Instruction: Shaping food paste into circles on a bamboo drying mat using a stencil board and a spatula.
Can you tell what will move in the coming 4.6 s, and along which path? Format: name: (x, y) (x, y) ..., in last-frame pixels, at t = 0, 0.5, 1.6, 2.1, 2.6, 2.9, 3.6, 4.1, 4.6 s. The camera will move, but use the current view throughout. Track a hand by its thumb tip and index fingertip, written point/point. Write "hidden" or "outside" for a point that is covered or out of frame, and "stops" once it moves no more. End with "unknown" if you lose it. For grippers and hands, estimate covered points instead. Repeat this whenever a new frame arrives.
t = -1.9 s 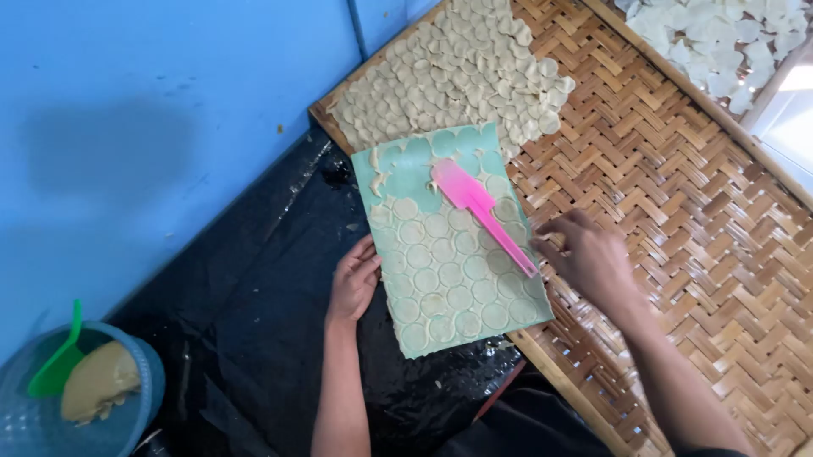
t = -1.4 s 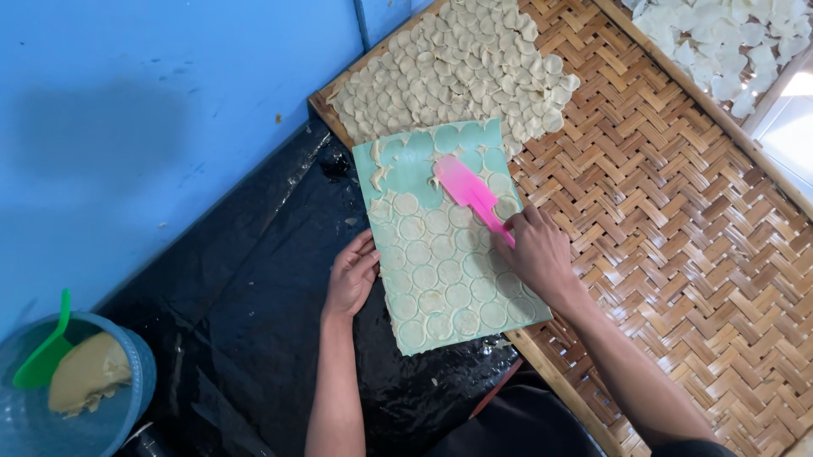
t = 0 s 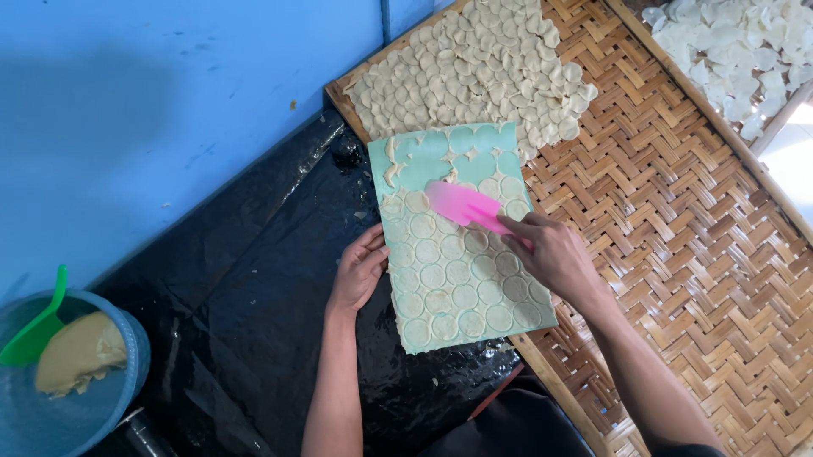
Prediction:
pink plastic spatula: (476, 211) (473, 211) (526, 123) (571, 6) outside outside (478, 195) (476, 186) (449, 188)
mint green stencil board: (460, 237) (460, 237) (459, 237) (459, 238) (463, 239) (462, 237) (450, 222) stops
round paste piece: (417, 202) (422, 200) (493, 86) outside outside outside hidden hidden hidden
left hand: (388, 248)/(393, 222) (388, 247)/(393, 222) (385, 244)/(393, 218) (384, 242)/(391, 219) (386, 240)/(393, 217) (386, 237)/(393, 214) (373, 223)/(382, 197) stops
right hand: (505, 236)/(500, 216) (503, 236)/(496, 219) (546, 169)/(545, 154) (576, 37)/(584, 28) (585, 20)/(586, 9) (601, 28)/outside (510, 234)/(506, 213) (502, 227)/(498, 207) (481, 223)/(475, 201)

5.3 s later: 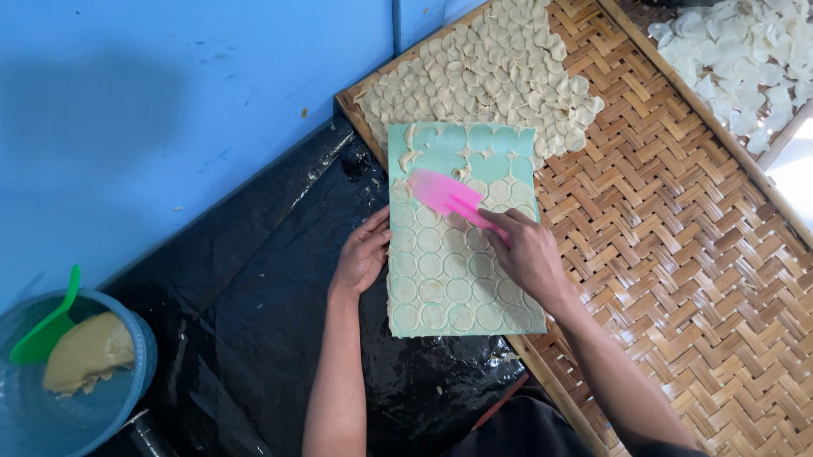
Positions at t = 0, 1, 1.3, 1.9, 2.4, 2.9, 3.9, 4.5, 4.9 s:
pink plastic spatula: (456, 199) (455, 196) (448, 201) (544, 107) (578, 20) (584, 10) (482, 224) (455, 230) (450, 227)
round paste piece: (401, 192) (401, 192) (401, 191) (517, 74) outside outside hidden hidden hidden
right hand: (487, 235)/(480, 213) (486, 226)/(479, 206) (480, 231)/(473, 210) (566, 155)/(563, 137) (586, 46)/(593, 39) (610, 49)/(600, 18) (512, 261)/(507, 238) (486, 261)/(480, 239) (485, 254)/(477, 234)

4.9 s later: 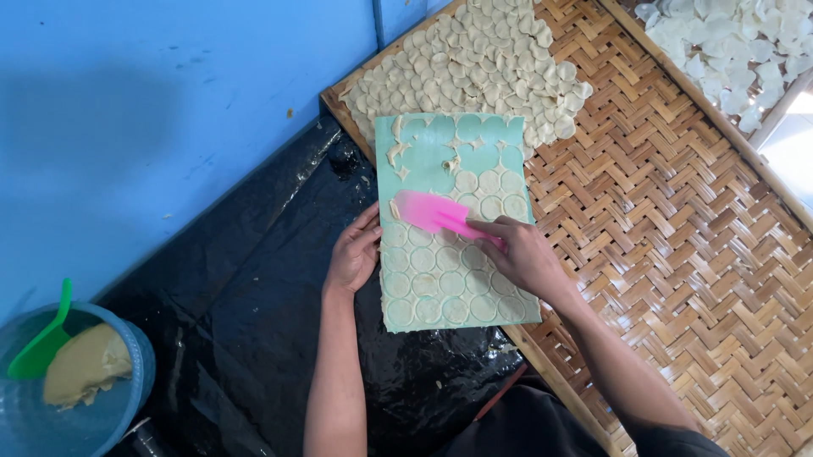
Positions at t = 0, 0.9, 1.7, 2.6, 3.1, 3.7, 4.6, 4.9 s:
pink plastic spatula: (445, 216) (566, 54) outside (556, 196) (542, 203) (525, 193) (519, 181) (525, 187)
mint green stencil board: (456, 222) (454, 227) (457, 230) (451, 240) (432, 228) (433, 230) stops
round paste piece: (395, 209) (543, 20) outside hidden hidden hidden hidden hidden
left hand: (379, 230)/(385, 200) (376, 229)/(383, 202) (378, 230)/(385, 205) (379, 218)/(392, 211) (368, 224)/(379, 216) stops
right hand: (480, 241)/(471, 222) (577, 93)/(581, 78) (589, 20)/(589, 3) (580, 237)/(581, 215) (566, 245)/(567, 224) (544, 230)/(544, 214) (540, 214)/(536, 197) (544, 220)/(541, 204)

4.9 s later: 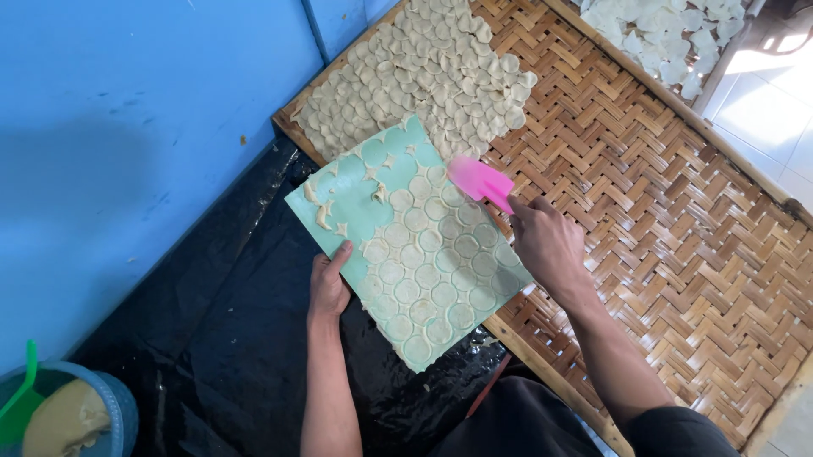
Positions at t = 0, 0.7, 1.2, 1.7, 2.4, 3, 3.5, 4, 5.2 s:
pink plastic spatula: (489, 184) (490, 182) (497, 184) (494, 181) (484, 182) (519, 65) (497, 18) (508, 4) (512, 200)
round paste piece: (437, 175) (437, 175) (437, 175) (437, 175) (441, 171) (486, 32) outside outside hidden
right hand: (512, 214)/(507, 198) (519, 212)/(514, 195) (531, 212)/(520, 195) (536, 202)/(521, 181) (526, 208)/(515, 192) (535, 106)/(534, 89) (510, 46)/(513, 34) (534, 43)/(527, 25) (551, 228)/(543, 208)

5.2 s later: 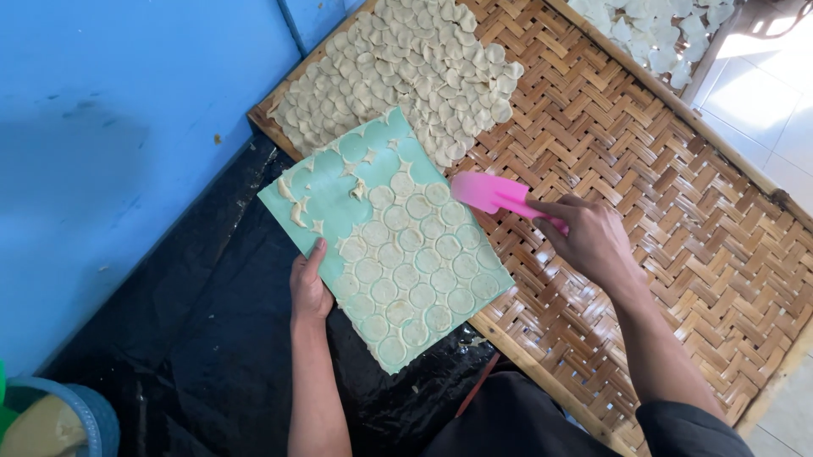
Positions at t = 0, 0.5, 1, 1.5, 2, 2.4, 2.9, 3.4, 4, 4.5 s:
pink plastic spatula: (499, 196) (498, 199) (491, 198) (489, 198) (484, 197) (494, 120) (489, 8) (499, 4) (465, 174) (461, 197)
round paste piece: (437, 194) (437, 194) (437, 194) (437, 196) (438, 187) (460, 95) outside (457, 0) hidden hidden
right hand: (539, 223)/(530, 203) (530, 224)/(522, 207) (528, 222)/(518, 206) (526, 219)/(518, 199) (525, 218)/(516, 207) (529, 154)/(521, 140) (504, 40)/(506, 26) (527, 32)/(518, 16) (503, 208)/(493, 184) (507, 226)/(490, 205)

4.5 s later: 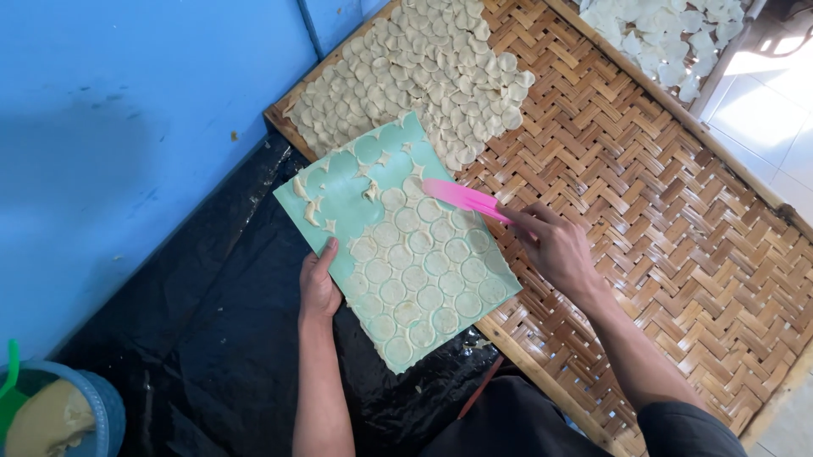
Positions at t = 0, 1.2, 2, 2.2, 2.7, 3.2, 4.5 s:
pink plastic spatula: (471, 201) (469, 196) (476, 178) (469, 174) (457, 178) (475, 194) (461, 212)
right hand: (516, 231)/(500, 210) (504, 229)/(493, 207) (505, 213)/(500, 193) (498, 211)/(493, 187) (494, 209)/(480, 188) (505, 228)/(499, 208) (508, 232)/(488, 216)

